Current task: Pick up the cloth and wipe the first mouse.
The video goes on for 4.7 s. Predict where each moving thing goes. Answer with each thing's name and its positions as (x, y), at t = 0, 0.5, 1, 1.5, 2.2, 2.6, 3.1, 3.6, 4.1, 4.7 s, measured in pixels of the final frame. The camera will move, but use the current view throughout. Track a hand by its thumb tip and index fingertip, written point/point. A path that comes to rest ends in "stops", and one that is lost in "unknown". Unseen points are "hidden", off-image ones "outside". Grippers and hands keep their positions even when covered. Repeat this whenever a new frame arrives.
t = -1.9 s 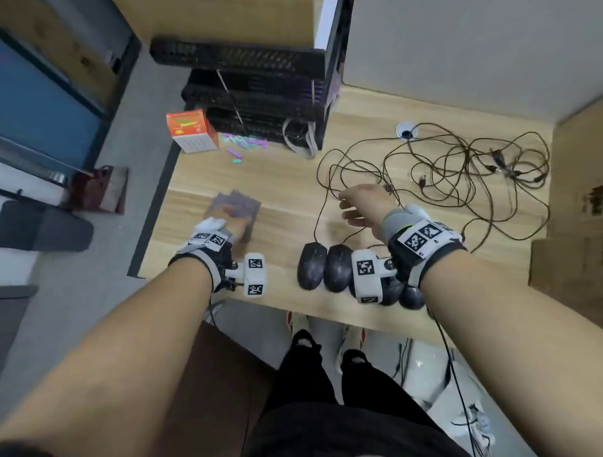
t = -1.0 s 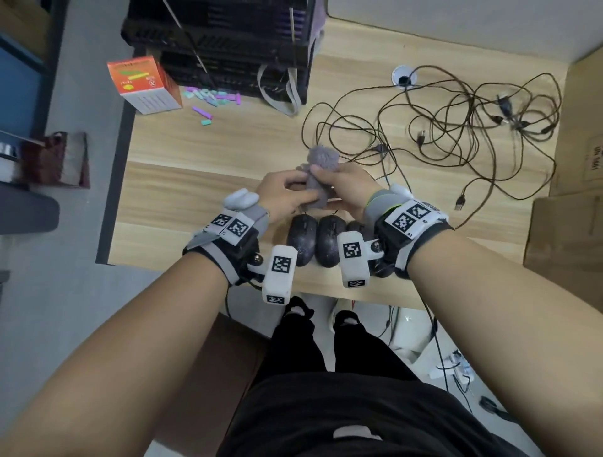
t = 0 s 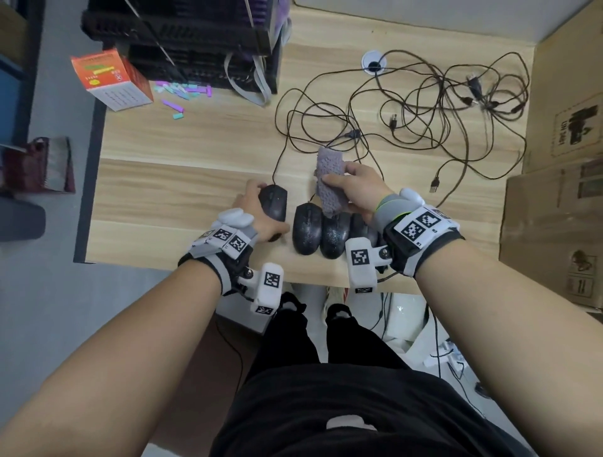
grey-purple cloth: (330, 179) (332, 127) (329, 112) (324, 114) (318, 115) (330, 100) (319, 113) (292, 137) (305, 144) (343, 77)
black wired mouse: (273, 207) (290, 142) (289, 121) (290, 121) (284, 101) (290, 122) (289, 127) (282, 110) (281, 123) (296, 127)
left hand: (292, 230)/(265, 188) (328, 156)/(288, 128) (255, 58)/(300, 103) (254, 56)/(312, 109) (235, 33)/(275, 84) (251, 50)/(299, 97) (252, 46)/(312, 102) (236, 31)/(304, 81) (257, 45)/(293, 78) (256, 41)/(317, 77)
right hand: (322, 176)/(325, 174) (323, 133)/(338, 115) (330, 133)/(329, 103) (299, 123)/(318, 111) (294, 128)/(329, 117) (307, 115)/(340, 103) (292, 124)/(334, 112) (288, 157)/(293, 141) (309, 180)/(298, 155) (327, 98)/(342, 79)

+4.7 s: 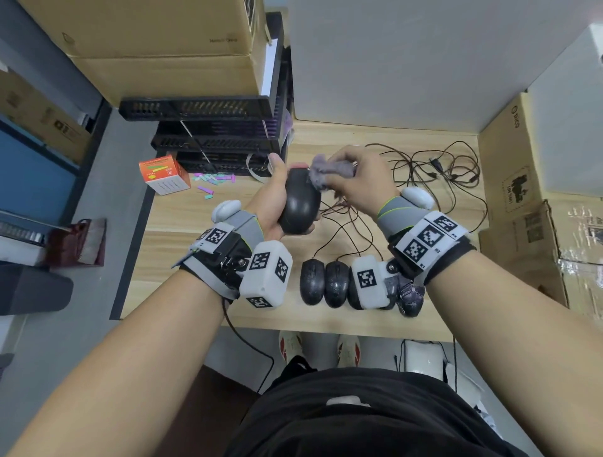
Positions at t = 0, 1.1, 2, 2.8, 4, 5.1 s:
grey-purple cloth: (328, 170) (310, 167) (323, 182) (303, 217) (323, 159) (324, 166)
black wired mouse: (300, 200) (301, 202) (298, 185) (284, 183) (304, 196) (297, 176)
left hand: (274, 153)/(312, 170) (273, 151)/(320, 188) (270, 144)/(302, 174) (259, 147)/(289, 183) (286, 144)/(324, 187) (274, 125)/(316, 156)
right hand: (319, 182)/(327, 171) (316, 178)/(307, 176) (306, 176)/(304, 173) (299, 230)/(286, 214) (314, 163)/(314, 155) (309, 173)/(310, 160)

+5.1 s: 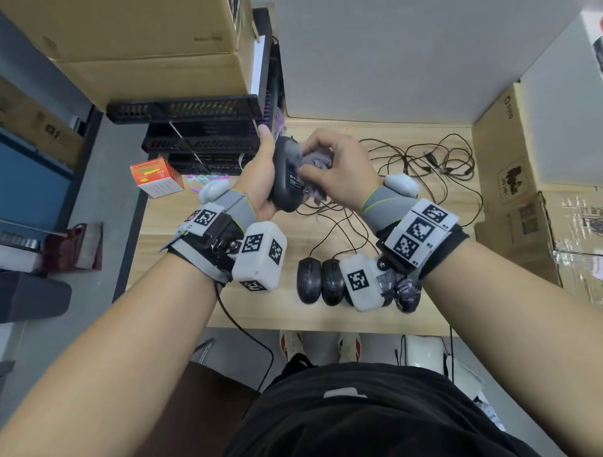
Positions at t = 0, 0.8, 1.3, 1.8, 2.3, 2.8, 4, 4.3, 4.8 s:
grey-purple cloth: (314, 165) (303, 164) (296, 162) (296, 180) (297, 185) (320, 158) (298, 182) (289, 171) (305, 175)
black wired mouse: (287, 175) (286, 185) (284, 195) (281, 194) (282, 190) (309, 190) (294, 203) (292, 205) (243, 188)
left hand: (262, 124)/(306, 154) (262, 129)/(298, 165) (264, 134)/(304, 174) (255, 133)/(307, 173) (281, 145)/(297, 171) (309, 166)/(316, 166) (317, 215)/(303, 171) (311, 221)/(296, 186) (272, 172)/(264, 158)
right hand: (299, 172)/(300, 160) (292, 173)/(301, 163) (286, 168)/(286, 156) (287, 194)/(280, 184) (290, 200)/(282, 191) (317, 163)/(304, 150) (299, 195)/(292, 190) (288, 183)/(283, 179) (298, 181)/(309, 175)

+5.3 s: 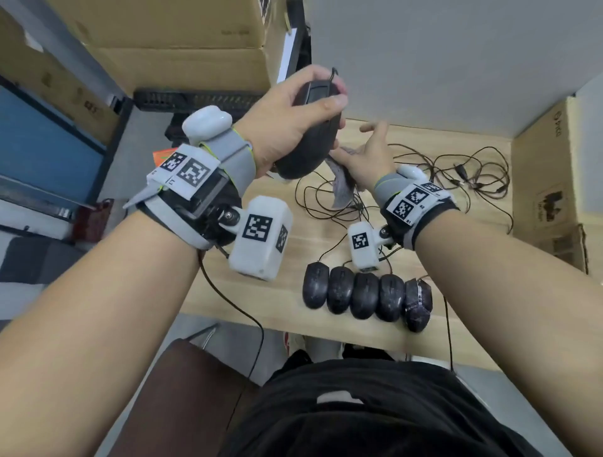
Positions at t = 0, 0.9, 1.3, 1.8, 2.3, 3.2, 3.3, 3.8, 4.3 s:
grey-purple cloth: (342, 182) (362, 166) (351, 203) (333, 176) (295, 148) (324, 131) (312, 147) (325, 135) (328, 140)
black wired mouse: (310, 130) (329, 148) (314, 163) (286, 169) (284, 170) (309, 156) (300, 142) (304, 139) (308, 139)
left hand: (343, 106)/(339, 102) (370, 110)/(354, 121) (353, 125)/(332, 156) (299, 156)/(299, 152) (296, 137)/(294, 143) (305, 126)/(313, 133) (304, 124)/(306, 131) (303, 115)/(300, 127) (304, 117)/(303, 127)
right hand: (328, 146)/(358, 132) (349, 132)/(372, 143) (328, 179)/(347, 186) (324, 168)/(328, 161) (288, 166)/(287, 156) (315, 140)/(318, 133) (312, 157)/(313, 147) (317, 147)/(335, 135) (317, 145)/(328, 141)

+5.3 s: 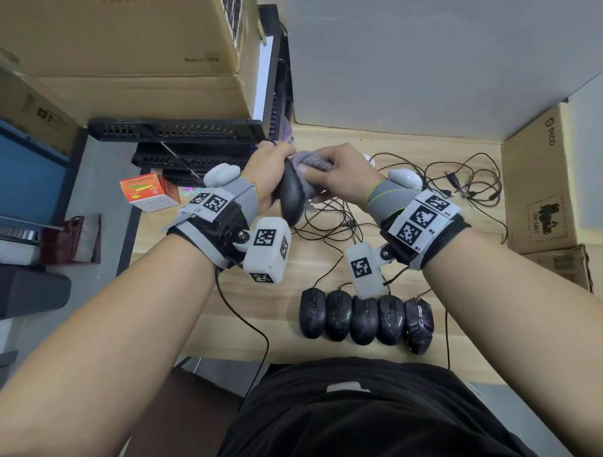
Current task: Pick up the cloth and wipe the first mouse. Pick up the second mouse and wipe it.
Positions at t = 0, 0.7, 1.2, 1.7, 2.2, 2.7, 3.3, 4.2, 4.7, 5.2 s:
grey-purple cloth: (311, 168) (321, 164) (326, 153) (326, 160) (303, 243) (364, 210) (334, 199) (320, 194) (367, 219) (383, 223)
black wired mouse: (291, 192) (287, 181) (300, 186) (293, 189) (229, 226) (265, 233) (310, 196) (297, 187) stops
black wired mouse: (313, 313) (313, 313) (313, 313) (313, 313) (313, 313) (313, 289) (331, 258) (331, 258) (342, 259) (340, 241)
tangle of black cables: (436, 183) (436, 183) (436, 183) (436, 183) (436, 183) (423, 185) (458, 188) stops
left hand: (292, 150)/(289, 151) (281, 113)/(292, 156) (293, 118)/(311, 160) (323, 172)/(308, 172) (229, 190)/(231, 203) (269, 200)/(271, 210) (322, 186)/(306, 182) (298, 206)/(289, 193) (346, 283)/(333, 254) (344, 263)/(328, 239)
right hand: (297, 170)/(303, 178) (301, 175)/(310, 167) (304, 152)/(312, 161) (316, 156)/(313, 162) (298, 239)/(294, 244) (368, 209)/(370, 210) (323, 195)/(322, 192) (314, 196)/(314, 195) (361, 220)/(362, 219) (379, 220)/(389, 212)

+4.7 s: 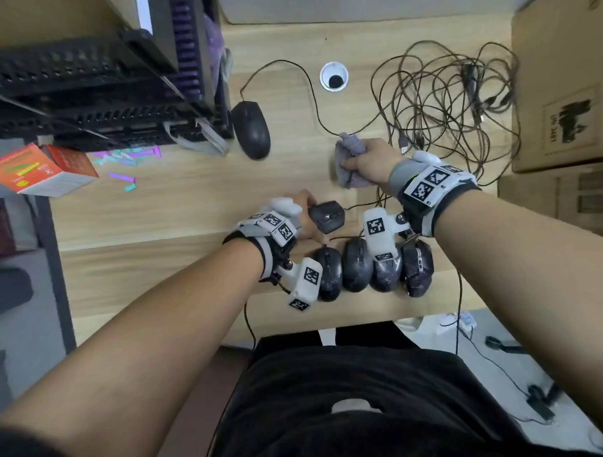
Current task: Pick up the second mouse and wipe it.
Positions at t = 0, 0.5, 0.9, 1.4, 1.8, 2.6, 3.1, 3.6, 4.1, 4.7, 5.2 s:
grey-purple cloth: (350, 160) (373, 170) (367, 170) (351, 167) (326, 159) (294, 186) (311, 156) (339, 127) (340, 129) (322, 191) (325, 171)
black wired mouse: (325, 218) (321, 205) (351, 228) (325, 204) (290, 181) (271, 127) (273, 148) (293, 177) (302, 181) (264, 172) (270, 174)
left hand: (333, 243)/(312, 208) (330, 228)/(304, 198) (375, 195)/(347, 190) (278, 102)/(352, 135) (242, 75)/(305, 99) (254, 70)/(289, 96) (264, 72)/(295, 94) (196, 53)/(314, 80) (218, 34)/(342, 87) (177, 28)/(291, 88) (202, 29)/(294, 89)
right hand: (342, 163)/(343, 160) (369, 167)/(381, 152) (379, 155)/(361, 155) (328, 178)/(342, 153) (296, 170)/(340, 157) (274, 217)/(302, 182) (289, 181)/(313, 153) (307, 105)/(295, 93) (298, 106)/(283, 95) (301, 192)/(257, 158) (316, 172)/(276, 142)

